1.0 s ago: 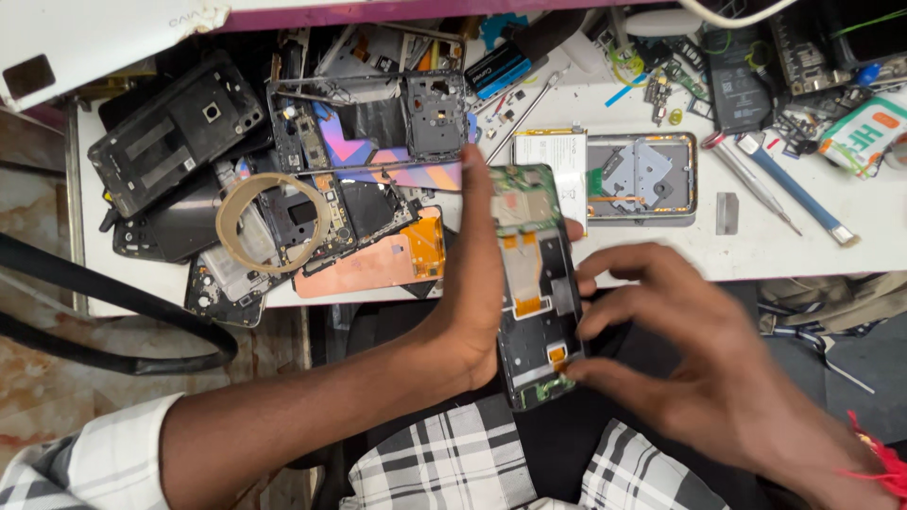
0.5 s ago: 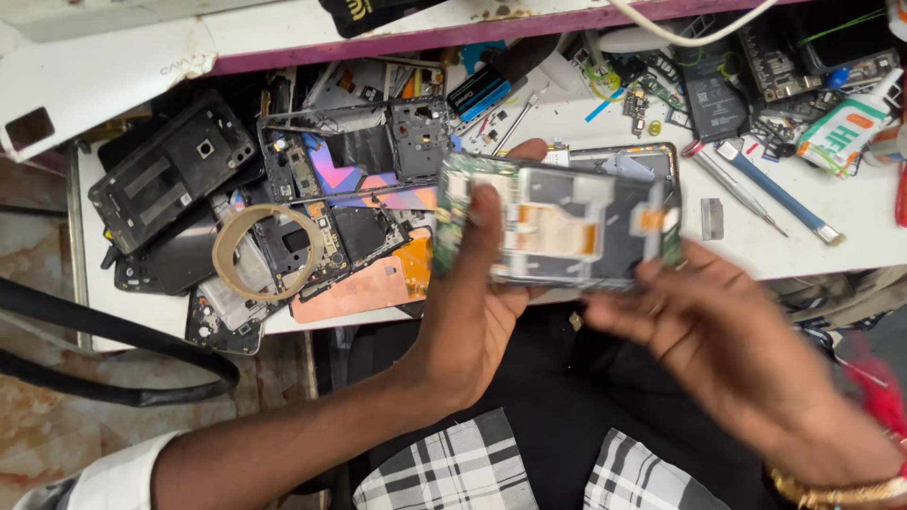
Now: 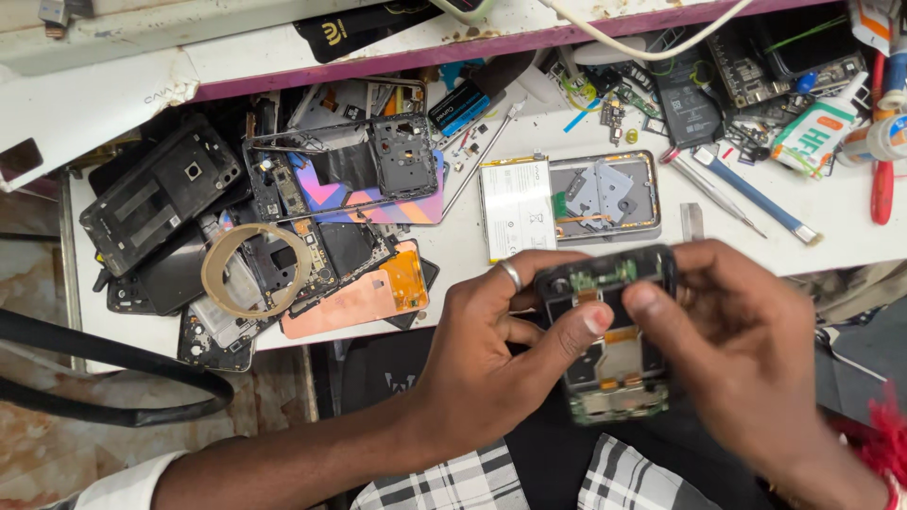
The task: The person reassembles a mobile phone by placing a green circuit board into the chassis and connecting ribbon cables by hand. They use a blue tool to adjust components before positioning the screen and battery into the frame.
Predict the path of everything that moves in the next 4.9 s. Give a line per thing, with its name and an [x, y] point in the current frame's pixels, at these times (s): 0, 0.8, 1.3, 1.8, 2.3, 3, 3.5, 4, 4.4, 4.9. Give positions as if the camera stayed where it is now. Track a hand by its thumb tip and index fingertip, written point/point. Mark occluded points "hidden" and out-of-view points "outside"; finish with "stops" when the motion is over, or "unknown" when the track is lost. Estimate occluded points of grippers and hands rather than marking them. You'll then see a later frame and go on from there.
open phone chassis with green circuit board: [612, 337] [611, 326] [604, 327] [588, 341] [664, 294] [722, 261] [653, 310] [574, 332] [498, 285] [467, 292]
left hand: [594, 322]/[593, 277] [592, 319]/[597, 291] [592, 311]/[600, 286] [560, 278]/[568, 277] [569, 297]/[580, 279] [605, 263]/[621, 267] [634, 326]/[653, 308] [569, 308]/[581, 279] [486, 269]/[499, 231] [473, 275]/[472, 239]
right hand: [639, 296]/[639, 280] [652, 320]/[667, 299] [641, 309]/[650, 292] [587, 333]/[578, 299] [687, 279]/[688, 232] [760, 242]/[766, 186] [689, 278]/[694, 200] [704, 195]/[686, 192] [675, 182]/[668, 184] [547, 214]/[578, 230]

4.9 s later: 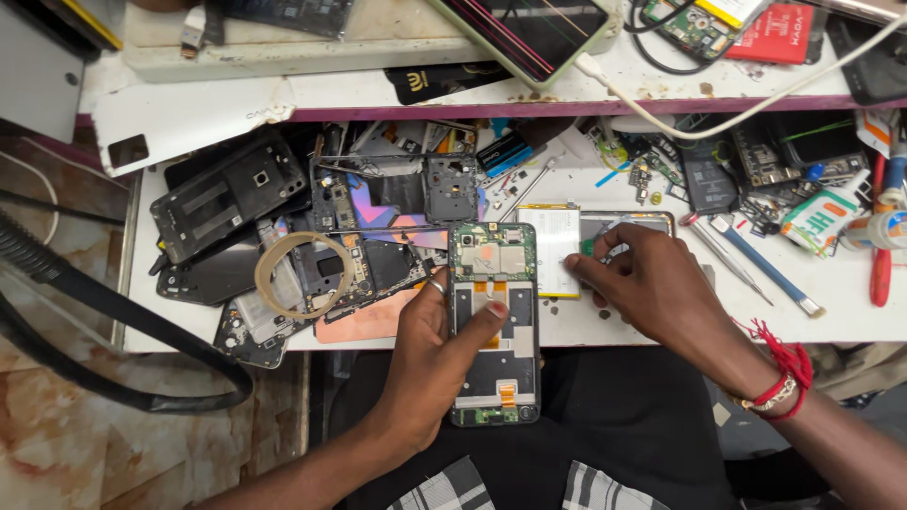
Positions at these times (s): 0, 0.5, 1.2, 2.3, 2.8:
open phone chassis with green circuit board: [495, 323] [488, 321] [519, 328] [606, 320] [606, 310]
white phone battery with yellow edges: [553, 251] [552, 245] [694, 252] [750, 336] [708, 319]
left hand: [503, 308]/[503, 276] [492, 306]/[492, 281] [517, 307]/[525, 272] [592, 252]/[647, 288] [588, 248]/[641, 274]
right hand: [571, 262]/[597, 279] [582, 243]/[592, 261] [692, 218]/[649, 209] [797, 268]/[716, 285] [710, 309]/[678, 288]

